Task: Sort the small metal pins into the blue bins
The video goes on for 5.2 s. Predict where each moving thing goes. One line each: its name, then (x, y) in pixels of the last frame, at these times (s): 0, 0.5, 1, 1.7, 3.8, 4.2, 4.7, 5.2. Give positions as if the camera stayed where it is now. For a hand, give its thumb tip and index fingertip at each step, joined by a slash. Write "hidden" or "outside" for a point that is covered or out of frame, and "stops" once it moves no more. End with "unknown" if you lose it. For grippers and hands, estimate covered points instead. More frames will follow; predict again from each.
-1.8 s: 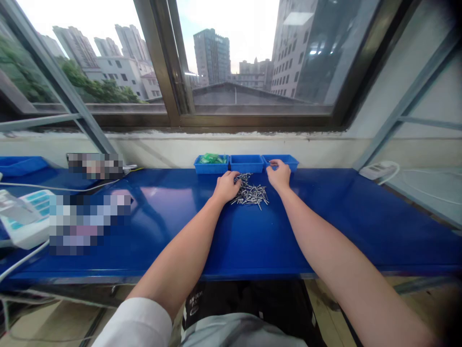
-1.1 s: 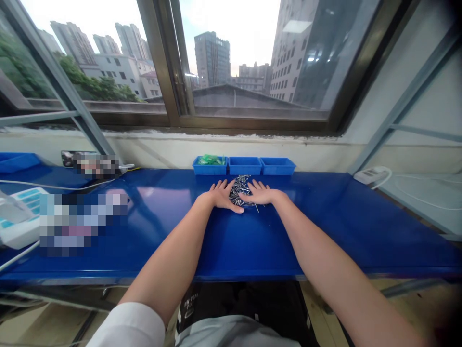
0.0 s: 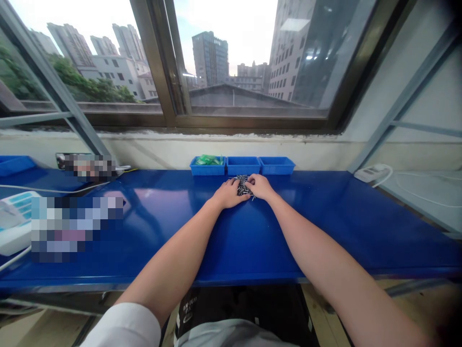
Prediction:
left hand: (251, 196)/(242, 181) (250, 193)/(241, 178) (242, 180)/(243, 182) (242, 182)/(240, 181) (239, 185)/(239, 183) (238, 184)/(239, 181) (240, 187)/(240, 188) (237, 181)/(239, 183)
right hand: (246, 183)/(247, 182) (249, 174)/(251, 174) (242, 176)/(244, 182) (248, 174)/(245, 176) (248, 185)/(246, 184) (249, 183)/(247, 184) (245, 188)/(244, 188) (245, 182)/(245, 183)

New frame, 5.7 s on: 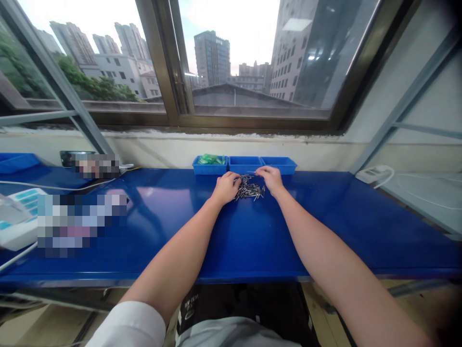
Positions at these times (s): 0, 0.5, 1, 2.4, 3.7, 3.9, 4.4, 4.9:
left hand: (239, 179)/(242, 179) (237, 183)/(241, 182) (244, 189)/(239, 190) (242, 180)/(243, 182) (240, 183)/(238, 175) (239, 184)/(237, 176) (240, 184)/(238, 180) (242, 183)/(241, 180)
right hand: (258, 171)/(256, 172) (267, 172)/(274, 157) (256, 184)/(257, 185) (244, 178)/(243, 183) (266, 175)/(272, 161) (270, 173)/(272, 163) (262, 187)/(264, 186) (253, 176)/(251, 172)

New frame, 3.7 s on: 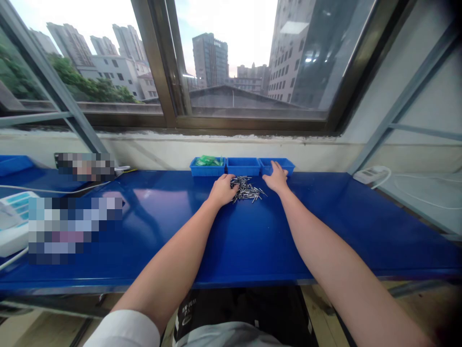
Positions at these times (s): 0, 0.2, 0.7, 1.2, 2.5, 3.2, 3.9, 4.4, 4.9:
left hand: (238, 185)/(236, 177) (238, 185)/(236, 178) (238, 186)/(236, 181) (240, 184)/(240, 182) (237, 184)/(236, 179) (238, 187)/(237, 182) (239, 187)/(238, 182) (240, 181)/(242, 187) (239, 182)/(239, 180)
right hand: (265, 176)/(270, 162) (268, 174)/(270, 164) (261, 189)/(262, 187) (251, 178)/(249, 174) unknown

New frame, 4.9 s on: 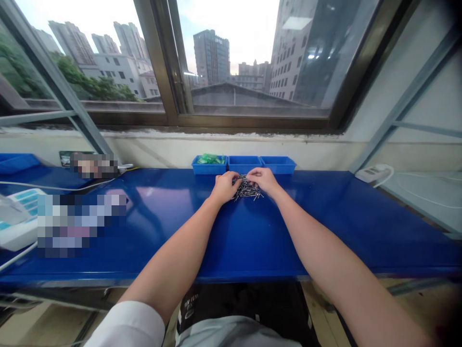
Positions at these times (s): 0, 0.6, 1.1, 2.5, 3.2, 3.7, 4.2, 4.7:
small metal pin: hidden hidden hidden (243, 176) (261, 163) hidden hidden hidden
left hand: (241, 180)/(241, 178) (237, 181)/(238, 176) (237, 182)/(237, 178) (240, 179)/(241, 182) (239, 181)/(239, 177) (241, 184)/(237, 177) (250, 193)/(239, 178) (247, 190)/(241, 178)
right hand: (246, 177)/(248, 177) (268, 169)/(273, 157) (259, 186)/(264, 191) (247, 178)/(247, 176) (264, 168)/(264, 163) (257, 178)/(256, 174) (250, 187)/(249, 186) (249, 186)/(248, 188)

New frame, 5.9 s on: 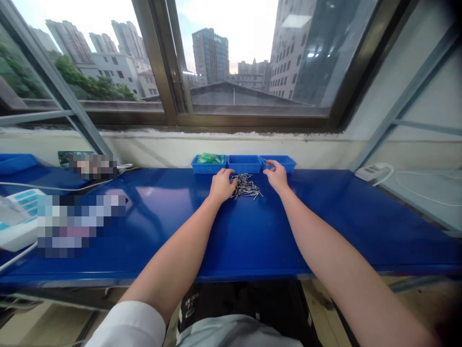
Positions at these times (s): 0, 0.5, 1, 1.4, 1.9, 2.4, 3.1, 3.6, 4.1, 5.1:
small metal pin: hidden hidden hidden hidden (242, 176) (242, 176) (262, 164) hidden hidden hidden
left hand: (236, 179)/(235, 173) (234, 179)/(231, 175) (249, 192)/(240, 178) (247, 191)/(239, 177) (242, 177)/(242, 180) (238, 178)/(241, 181) (233, 180)/(235, 174) (234, 180)/(234, 174) (250, 195)/(239, 178) (241, 178)/(242, 185)

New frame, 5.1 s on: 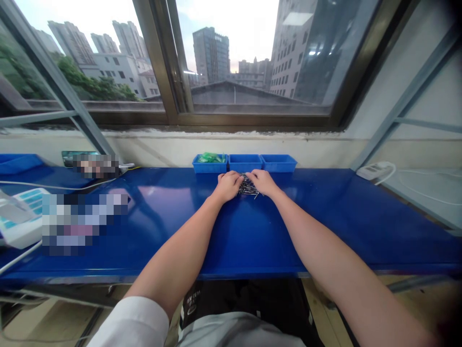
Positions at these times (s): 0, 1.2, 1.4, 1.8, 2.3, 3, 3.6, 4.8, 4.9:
small metal pin: (245, 174) (265, 163) hidden hidden hidden hidden hidden hidden hidden
left hand: (242, 177)/(243, 184) (239, 180)/(238, 178) (239, 180)/(238, 179) (238, 180)/(238, 180) (238, 181)/(238, 180) (242, 176)/(242, 180) (240, 175)/(242, 180) (236, 179)/(236, 173) (236, 179)/(236, 173)
right hand: (247, 173)/(250, 182) (266, 168)/(265, 162) (268, 167)/(268, 158) (267, 170)/(270, 156) (265, 176)/(262, 171) (246, 178)/(246, 177) (243, 179)/(245, 176) (257, 173)/(260, 160) (260, 172)/(260, 165)

